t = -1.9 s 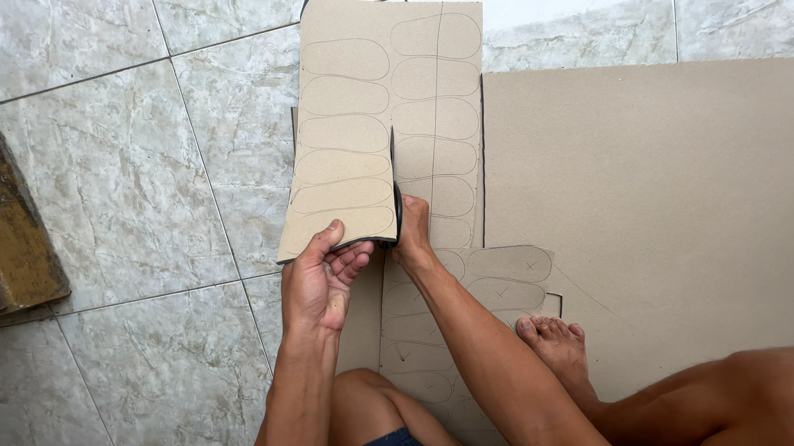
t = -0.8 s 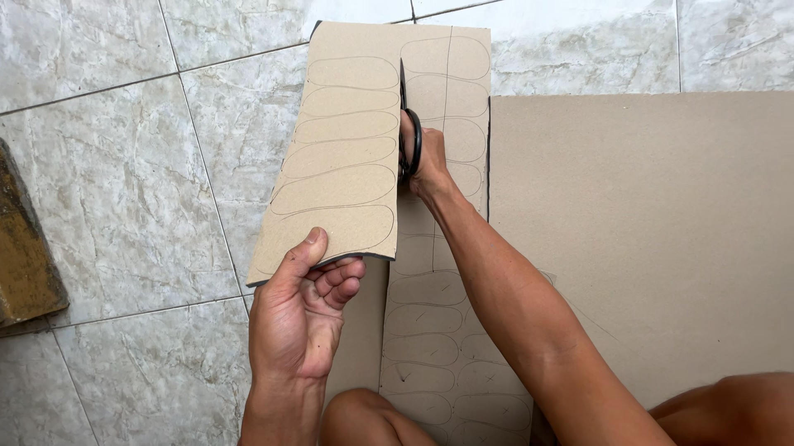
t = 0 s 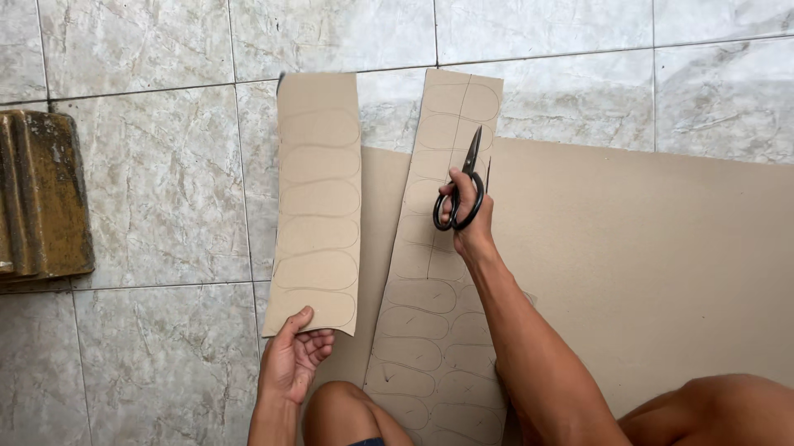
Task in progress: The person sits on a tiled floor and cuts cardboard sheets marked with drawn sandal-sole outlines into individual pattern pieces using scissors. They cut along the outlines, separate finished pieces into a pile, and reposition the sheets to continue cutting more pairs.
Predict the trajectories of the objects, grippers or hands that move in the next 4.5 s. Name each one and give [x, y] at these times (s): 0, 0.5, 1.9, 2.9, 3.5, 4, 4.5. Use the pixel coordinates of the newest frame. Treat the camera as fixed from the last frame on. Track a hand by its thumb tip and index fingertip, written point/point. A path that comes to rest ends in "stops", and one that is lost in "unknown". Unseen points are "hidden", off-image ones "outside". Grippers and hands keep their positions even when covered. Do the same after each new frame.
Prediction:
black scissors: [465, 183] [400, 288] outside outside outside outside outside
short cardboard strip with sole outlines: [316, 202] [340, 229] [340, 229] hidden hidden hidden hidden
long cardboard sheet with check-marked outlines: [428, 316] [428, 316] [428, 316] [428, 316] [410, 442] outside outside
left hand: [302, 309]/[313, 314] [246, 424]/[246, 403] outside outside outside outside outside
right hand: [453, 166]/[444, 188] [379, 306]/[413, 311] outside outside outside outside outside

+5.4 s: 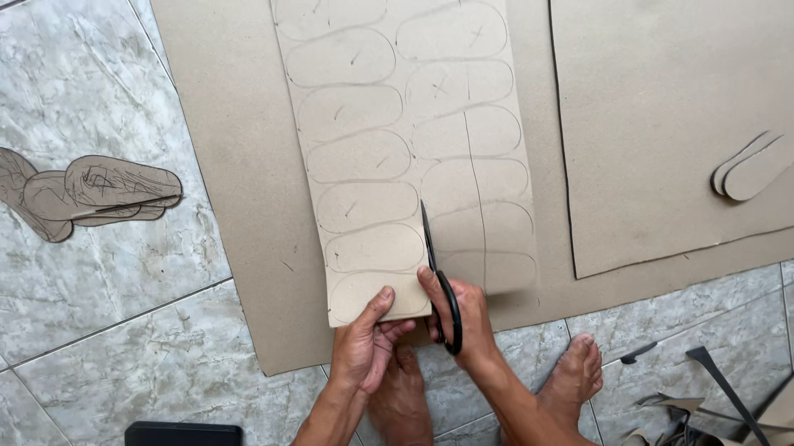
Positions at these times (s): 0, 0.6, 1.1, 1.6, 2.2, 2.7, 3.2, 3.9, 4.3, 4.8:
black scissors: [435, 278] [428, 279] [428, 269] [429, 259] [415, 235] [409, 183] [400, 132] [386, 69] [389, 62] [391, 75]
long cardboard sheet with check-marked outlines: [360, 149] [347, 149] [344, 148] [343, 133] [345, 126] [342, 125] [335, 114] [321, 32] [319, 59] [324, 55]
left hand: [384, 291]/[394, 282] [380, 325]/[388, 312] [418, 385]/[412, 327] [367, 335]/[380, 296] [360, 329]/[371, 285] [346, 346]/[353, 293] [296, 368]/[297, 303] unknown
right hand: [425, 267]/[424, 307] [417, 271]/[411, 301] [420, 268]/[431, 299] [421, 263]/[424, 291] [409, 237]/[409, 264] [406, 184]/[409, 218] [391, 128]/[398, 167] [375, 57]/[378, 98] [373, 49]/[379, 92] [379, 69]/[384, 103]

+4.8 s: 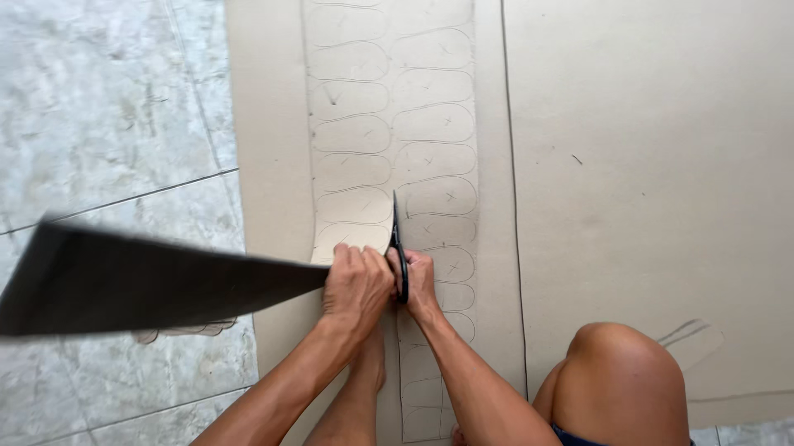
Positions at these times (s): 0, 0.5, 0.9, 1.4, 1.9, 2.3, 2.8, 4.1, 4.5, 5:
black scissors: [398, 248] [399, 230] [398, 208] [398, 182] [394, 153] [395, 158] [397, 151] [385, 58] [385, 24] [379, 13]
long cardboard sheet with check-marked outlines: [352, 223] [348, 214] [341, 217] [332, 212] [326, 149] [332, 97] [338, 155] [299, 58] [290, 56] [284, 39]
left hand: [369, 270]/[363, 270] [354, 272]/[353, 277] [343, 271]/[342, 278] [339, 262]/[326, 273] [282, 179]/[268, 191] [360, 147]/[359, 126] [351, 192]/[347, 193] [271, 129]/[263, 135] [252, 127]/[254, 116] [232, 126]/[224, 119]
right hand: [390, 244]/[390, 268] [392, 229]/[395, 255] [391, 206]/[396, 235] [390, 185]/[389, 210] [384, 151]/[385, 178] [388, 164]/[397, 188] [387, 156]/[395, 185] [378, 56]/[382, 85] [377, 24]/[378, 51] [369, 4]/[372, 42]

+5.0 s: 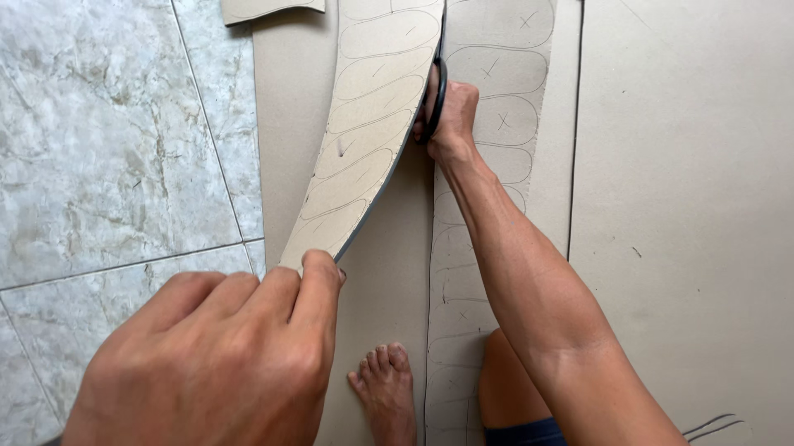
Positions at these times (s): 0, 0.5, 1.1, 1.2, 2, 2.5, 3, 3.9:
black scissors: [438, 72] [482, 155] [518, 220] [514, 215] [515, 221] [511, 223] [511, 215] [531, 260]
short cardboard strip with sole outlines: [270, 9] [270, 9] [270, 9] [270, 9] outside outside [373, 174] [317, 328]
long cardboard sheet with check-marked outlines: [354, 161] [379, 191] [385, 187] [393, 181] stops
long cardboard strip with X-marked outlines: [462, 254] [462, 254] [462, 254] [462, 254] [462, 254] [462, 254] [462, 254] [469, 313]
left hand: [297, 300]/[281, 274] [388, 322]/[378, 316] [421, 301]/[391, 254] [423, 279]/[388, 240] outside/[271, 10] outside [324, 302]/[327, 302] [300, 414]/[278, 400]
right hand: [428, 60]/[425, 103] [465, 145]/[456, 169] [499, 232]/[519, 241] [497, 226]/[520, 228] [493, 224]/[521, 233] [495, 227]/[522, 229] [491, 222]/[518, 225] [505, 276]/[521, 269]

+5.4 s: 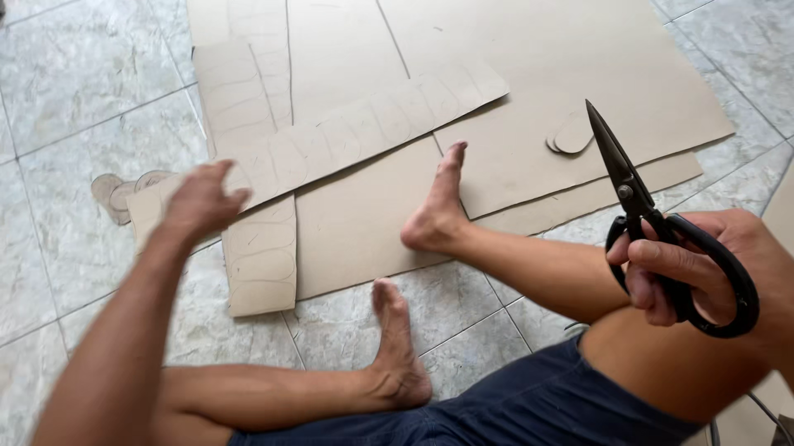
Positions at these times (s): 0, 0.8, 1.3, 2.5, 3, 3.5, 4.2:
black scissors: [645, 223] [465, 344] [454, 288] [731, 271] [562, 379] [476, 355] [468, 358]
long cardboard strip with X-marked outlines: [329, 146] [323, 150] [275, 179] [466, 218] [485, 254] [499, 246] [488, 260]
left hand: [247, 194]/[227, 162] [288, 175]/[304, 181] [223, 211]/[234, 195] [305, 245]/[319, 235] [437, 288]/[449, 286] [426, 278]/[432, 275] [424, 307]/[423, 297]
right hand: [625, 241]/[619, 250] [465, 370]/[451, 374] [445, 292]/[437, 305] [754, 232]/[745, 221] [591, 401]/[559, 415] [485, 357]/[451, 364] [459, 353]/[443, 353]

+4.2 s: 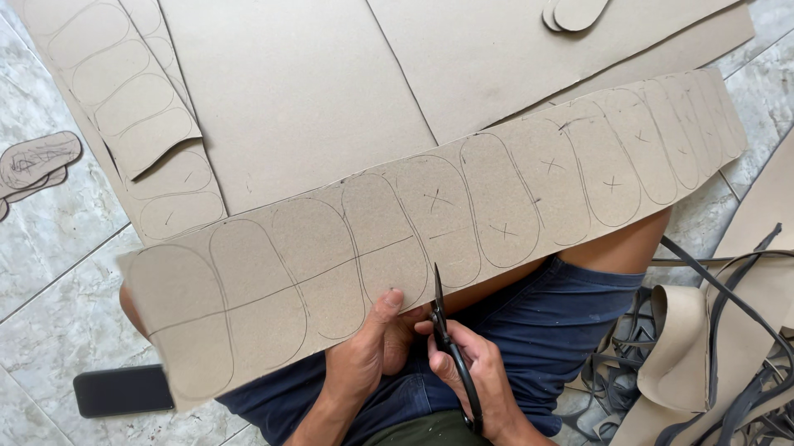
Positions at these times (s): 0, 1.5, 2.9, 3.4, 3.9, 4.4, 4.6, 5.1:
black scissors: [447, 343] [451, 337] [450, 319] [451, 323] [442, 312] [433, 308] [425, 296] [503, 312]
long cardboard strip with X-marked outlines: [465, 217] [461, 231] [459, 238] [466, 241] [547, 205] stops
small cardboard piece with four outlines: hidden [264, 322] [284, 316] [289, 320] [289, 317] [293, 320] [304, 314] [203, 118]
left hand: [386, 295]/[386, 276] [362, 325]/[394, 322] [364, 325]/[365, 301] [368, 331]/[377, 309] [358, 325]/[384, 318] [360, 335]/[379, 320] [352, 340]/[370, 321] [366, 217]/[391, 223]
right hand: [432, 351]/[419, 330] [433, 360]/[435, 347] [436, 336]/[436, 325] [427, 341]/[439, 342] [428, 327]/[425, 336] [421, 317]/[413, 319] [416, 302]/[414, 320] [476, 331]/[473, 321]

